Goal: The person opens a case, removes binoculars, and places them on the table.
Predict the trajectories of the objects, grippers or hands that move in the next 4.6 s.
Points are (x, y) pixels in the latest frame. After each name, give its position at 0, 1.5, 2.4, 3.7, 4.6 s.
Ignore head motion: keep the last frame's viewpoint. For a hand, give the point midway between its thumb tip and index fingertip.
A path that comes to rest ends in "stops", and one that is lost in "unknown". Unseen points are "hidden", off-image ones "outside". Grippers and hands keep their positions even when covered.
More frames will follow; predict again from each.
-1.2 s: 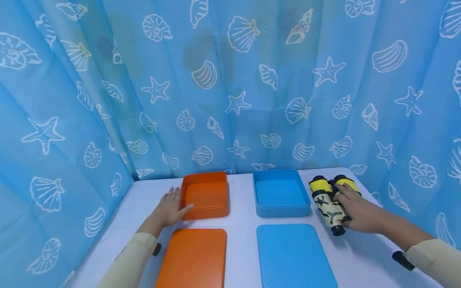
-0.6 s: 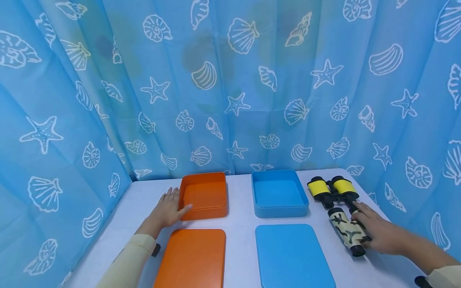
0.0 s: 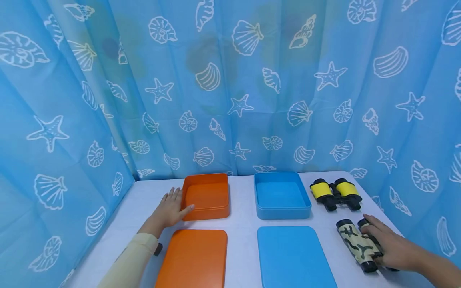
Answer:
camouflage binoculars: (366, 245) (377, 233) stops
blue lid: (295, 259) (292, 257) (285, 196) (281, 189) (281, 189)
left hand: (194, 195) (266, 248) (261, 195) (269, 190) (266, 179)
right hand: (362, 243) (310, 250) (304, 190) (296, 181) (295, 185)

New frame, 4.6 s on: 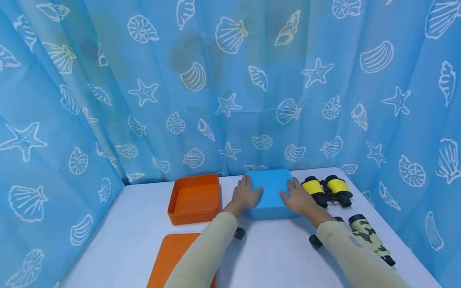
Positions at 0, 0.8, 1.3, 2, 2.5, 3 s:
blue lid: (272, 189) (273, 189) (272, 189) (269, 182) (274, 251) (283, 268)
blue box: (274, 210) (274, 210) (274, 210) (299, 204) (289, 191) (274, 190)
left hand: (257, 179) (256, 179) (249, 179) (247, 179) (254, 224) (256, 257)
right hand: (286, 184) (287, 183) (294, 182) (285, 170) (312, 189) (297, 192)

